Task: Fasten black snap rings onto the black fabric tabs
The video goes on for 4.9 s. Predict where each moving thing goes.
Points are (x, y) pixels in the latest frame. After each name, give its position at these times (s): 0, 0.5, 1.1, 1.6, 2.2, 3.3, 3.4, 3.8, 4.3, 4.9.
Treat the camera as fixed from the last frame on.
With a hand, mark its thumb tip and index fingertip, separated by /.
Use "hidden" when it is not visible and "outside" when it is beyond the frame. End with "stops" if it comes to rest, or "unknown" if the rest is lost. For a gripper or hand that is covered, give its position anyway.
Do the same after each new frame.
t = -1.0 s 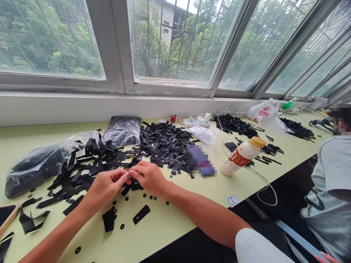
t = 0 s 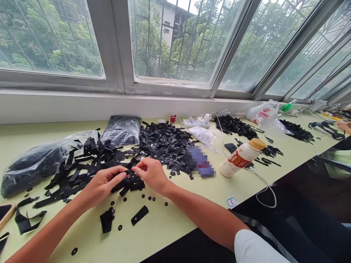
black fabric tab: (130, 171) (157, 150) hidden hidden hidden hidden hidden hidden hidden hidden
black fabric tab: hidden hidden hidden (128, 170) (126, 177) (126, 176) (127, 176) hidden hidden hidden
left hand: (127, 176)/(129, 177) (117, 169)/(119, 163) (126, 173)/(127, 162) (129, 173)/(126, 183) (129, 182)/(121, 191) (125, 180)/(117, 187) (126, 181)/(116, 188) (119, 173)/(120, 170) (128, 174)/(128, 160) (129, 178)/(126, 188)
right hand: (133, 168)/(134, 172) (155, 151)/(156, 149) (154, 146)/(154, 146) (132, 166)/(132, 166) (130, 177)/(131, 181) (129, 177)/(137, 180) (130, 178)/(135, 180) (167, 150)/(170, 152) (143, 157)/(144, 160) (130, 173)/(127, 176)

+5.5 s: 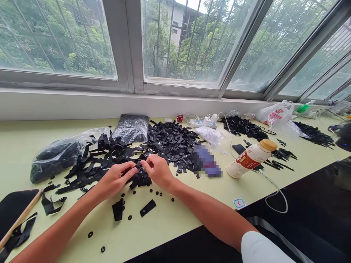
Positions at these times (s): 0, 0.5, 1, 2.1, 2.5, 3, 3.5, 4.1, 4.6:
left hand: (138, 171)/(134, 178) (133, 167)/(134, 167) (133, 166)/(133, 159) (139, 170)/(140, 175) (139, 171)/(139, 178) (138, 168)/(137, 167) (136, 165)/(136, 166) (137, 162)/(136, 164) (131, 164)/(131, 151)
right hand: (141, 162)/(146, 169) (146, 161)/(145, 162) (163, 150)/(160, 149) (140, 166)/(136, 165) (144, 161)/(141, 167) (140, 166)/(139, 170) (137, 169)/(141, 171) (138, 166)/(138, 167) (140, 166)/(138, 160)

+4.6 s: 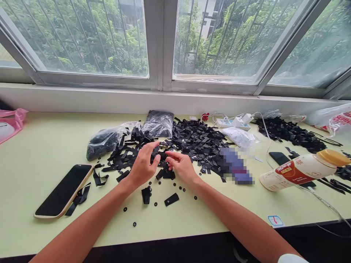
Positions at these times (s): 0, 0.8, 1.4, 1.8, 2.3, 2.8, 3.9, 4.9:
left hand: (159, 155)/(160, 143) (165, 157)/(164, 162) (165, 160)/(166, 163) (165, 159)/(165, 159) (162, 157)/(160, 158) (154, 151)/(154, 145) (168, 166)/(162, 176) (164, 163)/(160, 169)
right hand: (167, 158)/(164, 153) (172, 157)/(167, 148) (167, 158)/(164, 161) (169, 155)/(168, 158) (167, 160)/(165, 157) (198, 146)/(199, 147) (166, 161)/(163, 165) (165, 160)/(163, 161)

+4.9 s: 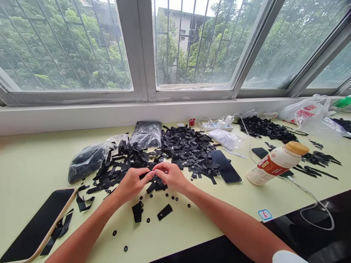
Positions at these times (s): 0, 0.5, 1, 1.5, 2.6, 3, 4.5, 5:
black fabric tab: (153, 172) (171, 158) hidden hidden hidden hidden hidden hidden
left hand: (154, 174)/(151, 181) (141, 168)/(144, 171) (145, 166)/(145, 160) (156, 172)/(157, 178) (154, 177)/(148, 188) (152, 175)/(144, 183) (142, 163)/(139, 152) (155, 172)/(158, 173)
right hand: (155, 171)/(153, 172) (168, 159)/(167, 157) (182, 147)/(182, 148) (157, 166)/(158, 169) (155, 172)/(152, 177) (157, 167)/(159, 172) (185, 148)/(184, 148) (156, 167)/(157, 168)

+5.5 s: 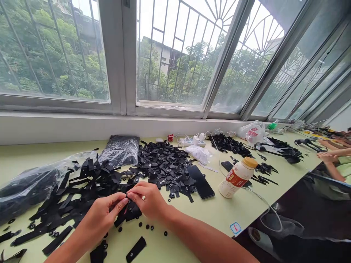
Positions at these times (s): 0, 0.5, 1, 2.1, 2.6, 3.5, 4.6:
left hand: (128, 204)/(129, 205) (127, 204)/(124, 213) (126, 201)/(119, 212) (129, 198)/(130, 181) (129, 196)/(131, 191) (129, 200)/(129, 204) (109, 185)/(109, 173)
right hand: (128, 195)/(124, 197) (131, 188)/(134, 198) (128, 196)/(126, 197) (140, 183)/(138, 181) (131, 192)/(129, 191) (131, 193)/(127, 196) (160, 169)/(164, 169)

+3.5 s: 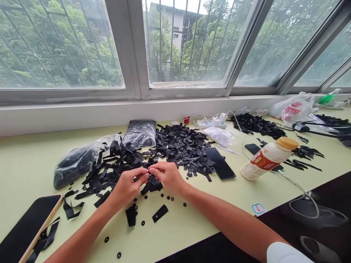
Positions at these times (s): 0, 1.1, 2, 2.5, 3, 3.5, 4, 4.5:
left hand: (149, 175)/(150, 178) (132, 162)/(131, 152) (150, 174)/(143, 185) (151, 178)/(144, 189) (147, 175)/(142, 185) (134, 164)/(131, 163) (147, 174)/(150, 158) (149, 174)/(148, 179)
right hand: (151, 170)/(148, 172) (176, 149)/(180, 150) (152, 166)/(152, 166) (151, 170)/(150, 177) (149, 169)/(148, 170) (177, 150)/(178, 149) (157, 162)/(156, 163) (151, 168)/(151, 167)

